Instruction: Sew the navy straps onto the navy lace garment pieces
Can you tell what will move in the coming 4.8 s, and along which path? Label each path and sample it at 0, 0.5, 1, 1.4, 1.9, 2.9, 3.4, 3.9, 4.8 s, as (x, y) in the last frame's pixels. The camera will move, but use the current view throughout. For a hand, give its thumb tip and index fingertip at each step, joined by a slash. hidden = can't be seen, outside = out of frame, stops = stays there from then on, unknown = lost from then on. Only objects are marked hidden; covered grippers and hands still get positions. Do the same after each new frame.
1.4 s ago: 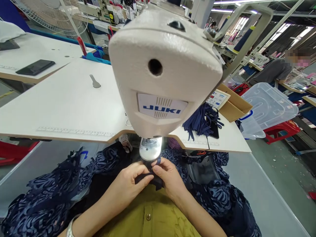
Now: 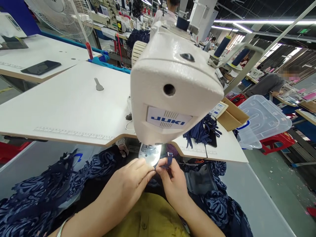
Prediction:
navy lace bra piece: (151, 184) (153, 174) (158, 174) (159, 175) (160, 176) (154, 176) (126, 177) (67, 183) hidden
navy strap with slider: (169, 159) (160, 148) (160, 151) (160, 151) (158, 151) (160, 152) (174, 191) hidden hidden
left hand: (152, 172)/(153, 173) (143, 168)/(157, 159) (153, 163)/(157, 153) (154, 162)/(158, 153) (154, 162)/(157, 151) (143, 164)/(135, 149) unknown
right hand: (159, 166)/(158, 167) (159, 150)/(159, 148) (158, 140)/(155, 143) (158, 140)/(153, 142) (157, 139)/(150, 140) (159, 141)/(157, 142) (170, 193)/(172, 192) unknown

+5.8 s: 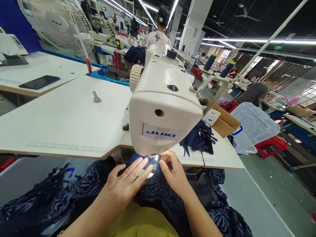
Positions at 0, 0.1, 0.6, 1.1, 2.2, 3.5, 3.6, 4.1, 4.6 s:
navy lace bra piece: (153, 186) (153, 185) (154, 187) (155, 187) (159, 186) (153, 189) (153, 188) (152, 192) (151, 177)
left hand: (142, 179)/(152, 169) (142, 180)/(151, 168) (146, 179)/(151, 163) (144, 178)/(149, 164) (149, 176)/(152, 162) (133, 178)/(150, 165) (133, 178)/(150, 165) (141, 185)/(149, 168) (140, 182)/(146, 166)
right hand: (162, 160)/(161, 156) (161, 161)/(158, 157) (158, 156)/(155, 162) (158, 156)/(155, 161) (173, 166)/(172, 166) (159, 155)/(158, 155) (159, 155)/(157, 155) (159, 158)/(158, 163) (156, 157)/(158, 160)

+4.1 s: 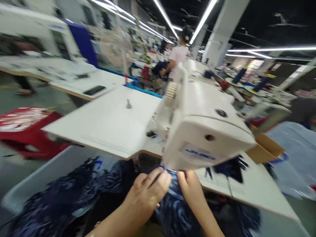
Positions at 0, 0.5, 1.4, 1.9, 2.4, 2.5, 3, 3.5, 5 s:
navy lace bra piece: (173, 207) (172, 189) (178, 198) (182, 204) (179, 202) (179, 201) (173, 203) (178, 200) (181, 202)
navy strap with slider: hidden hidden hidden hidden (211, 164) (212, 164) (188, 168) (181, 170) (180, 171)
right hand: (181, 171)/(179, 176) (178, 169)/(179, 172) (207, 147)/(209, 145) (209, 148)/(207, 150) (211, 155)/(210, 156) (214, 155)/(213, 157) (187, 167)/(186, 168) (181, 168)/(181, 169) (179, 159)/(173, 160)

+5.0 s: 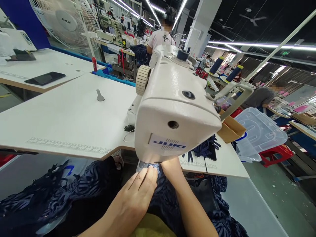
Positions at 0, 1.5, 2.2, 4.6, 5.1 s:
navy lace bra piece: (160, 194) (160, 195) (163, 195) (151, 199) (142, 204)
navy strap with slider: (160, 163) (159, 164) (159, 163) (157, 183) (147, 189)
left hand: (153, 185)/(157, 172) (154, 181)/(154, 169) (155, 182)/(158, 170) (141, 195)/(140, 186) (142, 194)/(145, 193)
right hand: (158, 152)/(153, 153) (155, 150)/(152, 140) (157, 152)/(153, 154) (157, 188)/(155, 187) (148, 195)/(145, 196)

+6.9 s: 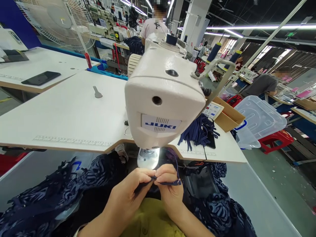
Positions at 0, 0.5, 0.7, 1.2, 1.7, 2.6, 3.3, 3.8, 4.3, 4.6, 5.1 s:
navy lace bra piece: (147, 188) (148, 188) (150, 183) (154, 179) (157, 179) (159, 179) (154, 179) (151, 172) (156, 183) (156, 189) (156, 183)
navy strap with slider: (172, 183) (172, 175) (167, 157) (159, 152) (159, 152) (157, 154) (156, 155) hidden hidden hidden hidden
left hand: (149, 182)/(150, 185) (152, 183)/(153, 182) (146, 176)/(144, 168) (144, 177)/(155, 166) (151, 169)/(156, 158) (152, 166)/(157, 156) (149, 168)/(156, 158) (144, 174)/(153, 169) (121, 177)/(123, 171) (144, 180)/(148, 180) (144, 187)/(153, 179)
right hand: (157, 180)/(157, 184) (158, 179)/(156, 180) (157, 166)/(156, 167) (157, 154)/(158, 151) unknown

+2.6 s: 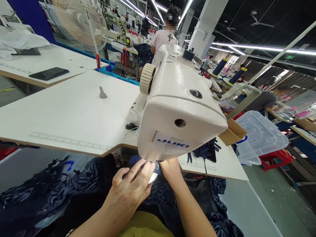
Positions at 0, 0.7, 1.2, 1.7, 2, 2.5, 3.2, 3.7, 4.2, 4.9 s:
navy lace bra piece: (158, 194) (154, 194) (151, 186) (153, 197) (153, 204) (154, 197) (144, 194) (152, 191) (155, 189) (157, 190)
left hand: (152, 179)/(158, 167) (148, 181)/(157, 169) (143, 187)/(153, 182) (116, 186)/(119, 180) (141, 193)/(145, 192) (140, 200)/(150, 191) (140, 179)/(137, 174) (138, 181)/(154, 172) (139, 178)/(153, 168) (139, 178)/(154, 166)

